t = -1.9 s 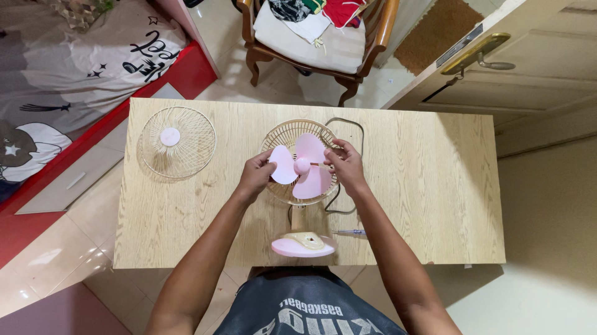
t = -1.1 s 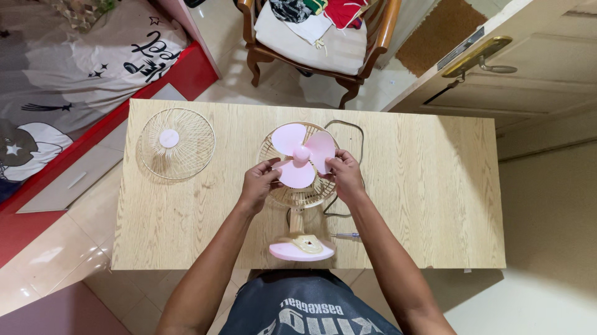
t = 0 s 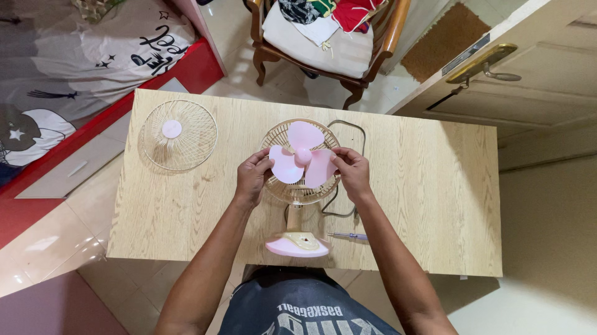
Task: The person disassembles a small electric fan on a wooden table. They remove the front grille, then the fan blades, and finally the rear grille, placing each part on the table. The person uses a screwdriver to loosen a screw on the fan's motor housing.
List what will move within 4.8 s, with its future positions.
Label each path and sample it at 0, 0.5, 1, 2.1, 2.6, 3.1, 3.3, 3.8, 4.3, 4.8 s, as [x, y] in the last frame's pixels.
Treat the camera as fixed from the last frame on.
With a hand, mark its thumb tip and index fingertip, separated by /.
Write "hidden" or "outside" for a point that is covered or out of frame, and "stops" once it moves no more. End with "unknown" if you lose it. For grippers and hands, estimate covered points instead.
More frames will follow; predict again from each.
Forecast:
pink three-blade fan propeller: [303, 155] [291, 161] [258, 182] [162, 205] stops
left hand: [271, 159]/[272, 149] [256, 164]/[259, 155] [216, 188]/[222, 176] [126, 213]/[130, 202] [128, 210]/[132, 201] [129, 210]/[129, 203] [123, 211]/[122, 203] [132, 239]/[143, 228] [193, 250]/[204, 236] [258, 230]/[261, 217]
right hand: [333, 156]/[332, 151] [320, 166]/[321, 161] [284, 190]/[285, 184] [175, 210]/[179, 205] [173, 209]/[178, 203] [174, 210]/[180, 204] [176, 212]/[183, 206] [183, 236]/[190, 228] [232, 264]/[241, 249] [311, 239]/[315, 228]

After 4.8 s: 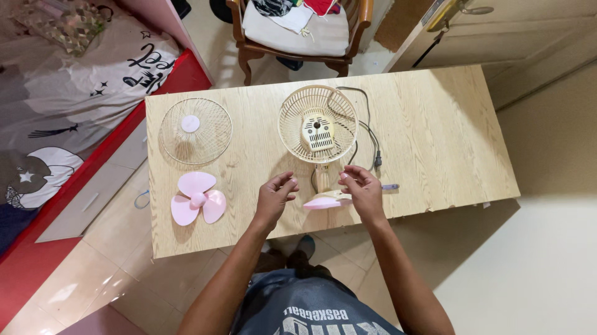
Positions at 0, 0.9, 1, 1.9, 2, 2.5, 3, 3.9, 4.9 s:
cream desk fan body with pink base: [319, 141] [319, 141] [319, 141] [315, 142] [315, 143] [318, 144] [317, 142] [312, 134] [307, 116]
left hand: [294, 180]/[292, 173] [286, 141]/[283, 137] [286, 138]/[280, 133] [283, 126]/[286, 123] [283, 125]/[286, 122] [284, 126]/[286, 121] [280, 126]/[279, 117] [273, 124]/[269, 112] [269, 112]/[267, 99]
right hand: [344, 175]/[345, 168] [357, 138]/[357, 134] [359, 133]/[360, 129] [351, 116]/[346, 117] [352, 116]/[347, 117] [357, 116]/[352, 114] [361, 111]/[355, 106] [361, 112]/[356, 102] [355, 103]/[356, 94]

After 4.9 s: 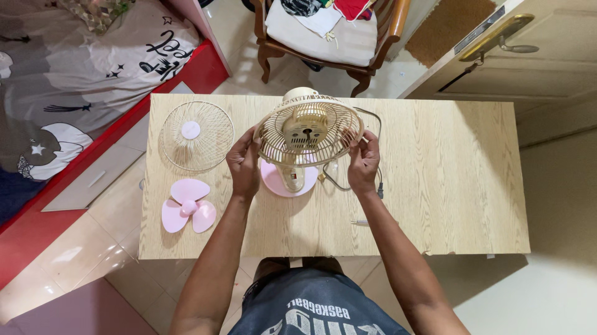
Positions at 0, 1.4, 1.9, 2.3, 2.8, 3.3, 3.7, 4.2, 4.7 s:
cream desk fan body with pink base: [303, 142] [304, 159] [302, 161] [303, 161] [307, 159] [307, 153] [307, 151] [304, 155] [304, 155]
small cream plastic clip: [322, 177] hidden hidden hidden hidden [331, 186] [340, 183] [336, 184] [346, 188]
left hand: [257, 141]/[257, 127] [275, 183]/[268, 165] [271, 180]/[276, 170] [284, 185]/[278, 174] [288, 173]/[283, 169] [297, 188]/[288, 171] [319, 190]/[316, 176] [334, 188]/[331, 177] [337, 194]/[335, 183]
right hand: [353, 140]/[357, 130] [354, 167]/[354, 162] [352, 168]/[352, 162] [326, 173]/[325, 171] [316, 172]/[321, 166] [330, 186]/[331, 180] [339, 184]/[341, 180] [344, 176]/[347, 174] [344, 193]/[346, 186]

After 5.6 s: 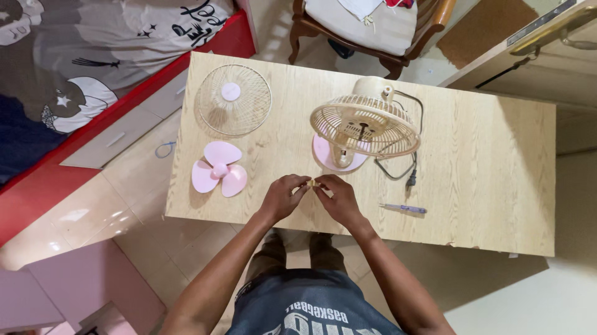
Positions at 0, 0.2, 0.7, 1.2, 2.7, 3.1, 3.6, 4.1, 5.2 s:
cream desk fan body with pink base: [361, 127] [361, 127] [361, 127] [361, 127] [361, 127] [361, 127] [361, 127] [367, 121] [382, 124]
small cream plastic clip: [312, 183] [291, 183] [265, 165] [252, 148] [256, 144] stops
left hand: [308, 187]/[309, 179] [284, 187]/[285, 178] [252, 168]/[254, 160] [240, 147]/[241, 142] [255, 186]/[255, 174] [293, 182]/[292, 169] [328, 140]/[312, 115] [337, 128]/[322, 105] [357, 159]/[353, 149]
right hand: [315, 189]/[316, 180] [291, 187]/[292, 178] [259, 167]/[259, 159] [245, 148]/[245, 142] [275, 175]/[281, 167] [327, 177]/[333, 170] [404, 167]/[411, 159] [422, 142]/[422, 130] [434, 104]/[426, 99]

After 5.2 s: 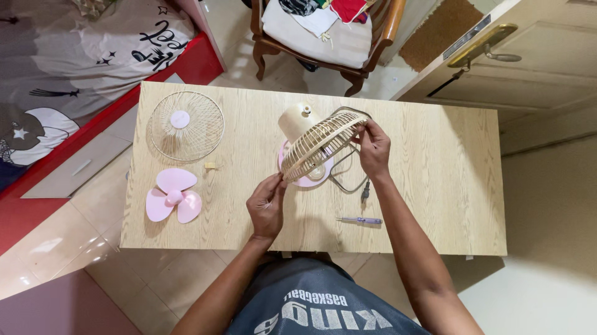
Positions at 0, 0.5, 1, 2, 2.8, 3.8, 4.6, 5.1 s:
cream desk fan body with pink base: [313, 146] [316, 145] [311, 141] [315, 133] [319, 137] [317, 142] [315, 138] [321, 138]
left hand: [284, 183]/[282, 173] [273, 154]/[268, 144] [290, 106]/[291, 101] [283, 140]/[280, 125] [297, 94]/[296, 80] [285, 137]/[266, 112] [291, 133]/[274, 103] [296, 116]/[279, 101]
right hand: [361, 126]/[355, 122] [370, 142]/[373, 132] [289, 173]/[294, 160] [353, 159]/[346, 154] [346, 172]/[366, 155] [360, 147]/[372, 123] [348, 143]/[364, 120] [356, 125]/[368, 108]

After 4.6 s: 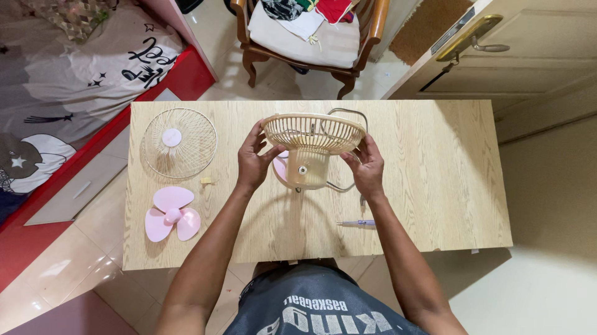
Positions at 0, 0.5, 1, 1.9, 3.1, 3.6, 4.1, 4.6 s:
left hand: [284, 148]/[265, 119] [287, 132]/[270, 118] [282, 124]/[271, 131] [277, 137]/[270, 152] [308, 220]/[296, 191] [297, 219]/[295, 206] [292, 217]/[293, 206] [291, 217]/[292, 207]
right hand: [342, 154]/[356, 129] [348, 135]/[359, 117] [338, 125]/[344, 123] [324, 132]/[333, 140] [333, 213]/[331, 193] [325, 217]/[324, 205] [322, 216]/[321, 205] [322, 218]/[319, 207]

